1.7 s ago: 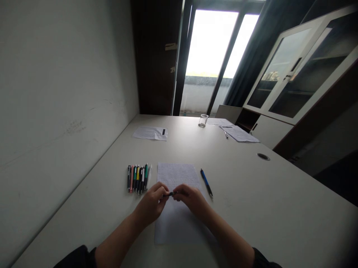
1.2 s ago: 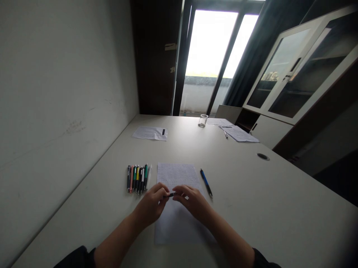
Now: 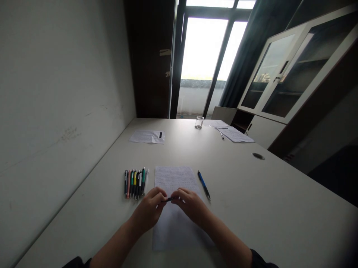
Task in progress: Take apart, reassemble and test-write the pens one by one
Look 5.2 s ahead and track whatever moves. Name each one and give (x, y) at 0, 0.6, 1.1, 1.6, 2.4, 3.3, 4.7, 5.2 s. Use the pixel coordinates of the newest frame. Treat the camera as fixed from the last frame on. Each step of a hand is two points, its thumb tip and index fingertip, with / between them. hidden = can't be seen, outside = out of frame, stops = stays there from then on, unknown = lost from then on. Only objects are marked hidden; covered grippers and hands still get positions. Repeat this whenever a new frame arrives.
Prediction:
white pen with black grip: (168, 199) (169, 199) (169, 199) (170, 201) (170, 196) (172, 195) (212, 175) (214, 174)
left hand: (165, 200)/(167, 204) (164, 201)/(167, 203) (165, 200)/(168, 203) (166, 202)/(169, 205) (161, 197)/(164, 197) (163, 197)/(164, 192) (157, 192)/(162, 190) (153, 188)/(157, 184)
right hand: (172, 200)/(172, 199) (173, 199)/(172, 200) (173, 199)/(172, 199) (174, 200)/(175, 205) (182, 196)/(183, 202) (181, 198)/(177, 194) (211, 172)/(221, 162) (213, 172)/(224, 162)

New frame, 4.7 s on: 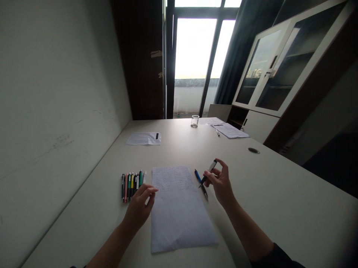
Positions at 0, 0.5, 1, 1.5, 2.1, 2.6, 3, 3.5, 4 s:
white pen with black grip: (208, 173) (210, 172) (210, 179) (184, 184) (167, 186) stops
left hand: (154, 194)/(159, 192) (150, 191)/(154, 186) (149, 198)/(155, 197) (150, 210)/(158, 204) (148, 210)/(157, 203) stops
right hand: (207, 171)/(216, 160) (208, 171)/(219, 160) (202, 174)/(205, 178) (171, 182)/(171, 188) (156, 186)/(159, 192) stops

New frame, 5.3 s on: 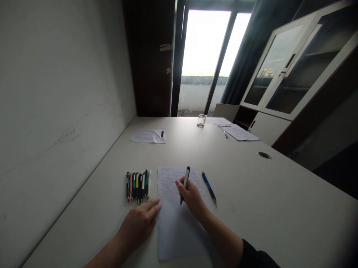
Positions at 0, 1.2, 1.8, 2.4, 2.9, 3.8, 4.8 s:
white pen with black grip: (185, 185) (223, 183) (221, 183) (216, 185) (211, 186) stops
left hand: (153, 215)/(163, 207) (154, 216)/(163, 208) (154, 215)/(163, 208) (154, 214)/(163, 208) (153, 215)/(163, 208) (151, 211)/(161, 204) (142, 193)/(143, 189)
right hand: (177, 181)/(180, 187) (218, 179)/(221, 166) (216, 180)/(217, 168) (212, 182)/(211, 171) (209, 180)/(208, 171) (214, 179)/(212, 173) (213, 179)/(211, 173)

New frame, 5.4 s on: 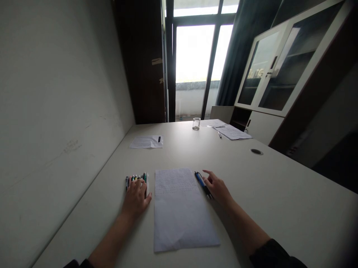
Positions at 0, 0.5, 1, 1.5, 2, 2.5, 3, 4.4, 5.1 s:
all-white pen: (148, 184) (150, 185) (135, 185) (146, 194) (166, 203) (162, 190) (158, 192) (148, 190) (148, 191)
left hand: (150, 192)/(148, 191) (147, 191)/(145, 195) (132, 183)/(131, 182) (152, 193)/(153, 190) (166, 206)/(168, 203) (152, 191)/(150, 185) (155, 186)/(146, 177) (144, 182)/(134, 178) (143, 182)/(135, 178)
right hand: (204, 178)/(202, 171) (205, 178)/(202, 171) (204, 178)/(202, 171) (201, 177)/(198, 174) (171, 205)/(169, 202) (177, 195)/(180, 197) (169, 204)/(172, 203) (175, 196)/(174, 198) (175, 197)/(173, 199)

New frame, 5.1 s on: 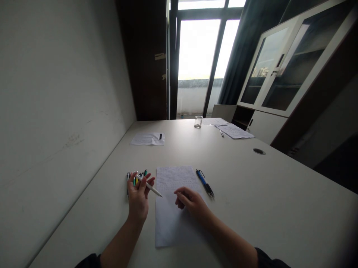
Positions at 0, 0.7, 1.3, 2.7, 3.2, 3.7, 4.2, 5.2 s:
all-white pen: (150, 187) (156, 188) (169, 190) (172, 195) stops
left hand: (146, 178)/(137, 174) (153, 181)/(143, 175) (165, 190)/(163, 187) (167, 197)/(170, 197) (169, 196)/(171, 195) (171, 200)/(170, 200) stops
right hand: (177, 194)/(175, 196) (174, 197)/(171, 200) (180, 191)/(180, 203) (179, 196)/(179, 198) (180, 198)/(179, 199) (179, 197)/(179, 200) (179, 195)/(179, 200) (179, 197)/(179, 195)

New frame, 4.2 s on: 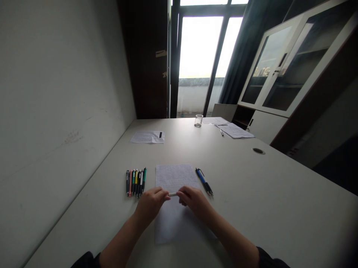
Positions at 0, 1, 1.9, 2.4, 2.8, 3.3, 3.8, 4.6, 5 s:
all-white pen: (171, 194) (171, 194) (170, 194) (164, 194) (160, 193) (151, 185) (152, 184) (156, 187) (158, 189)
white pen tip section: hidden hidden hidden (179, 188) (183, 182) (171, 194) (164, 194) stops
thin dark pen refill: hidden hidden hidden (171, 192) (169, 187) (159, 178) (159, 177) (166, 181) (168, 185)
left hand: (170, 197)/(168, 197) (170, 198)/(169, 196) (169, 198)/(169, 196) (166, 195)/(168, 195) (163, 192)/(166, 192) (156, 183)/(157, 183) (156, 183)/(157, 183) (161, 187)/(164, 186) (162, 189)/(166, 187)
right hand: (178, 193)/(178, 198) (178, 195)/(178, 193) (177, 195)/(177, 191) (183, 187)/(181, 185) (188, 182)/(188, 179) (171, 193)/(171, 192) (164, 195)/(163, 193) (173, 184)/(172, 182) (172, 186)/(171, 186)

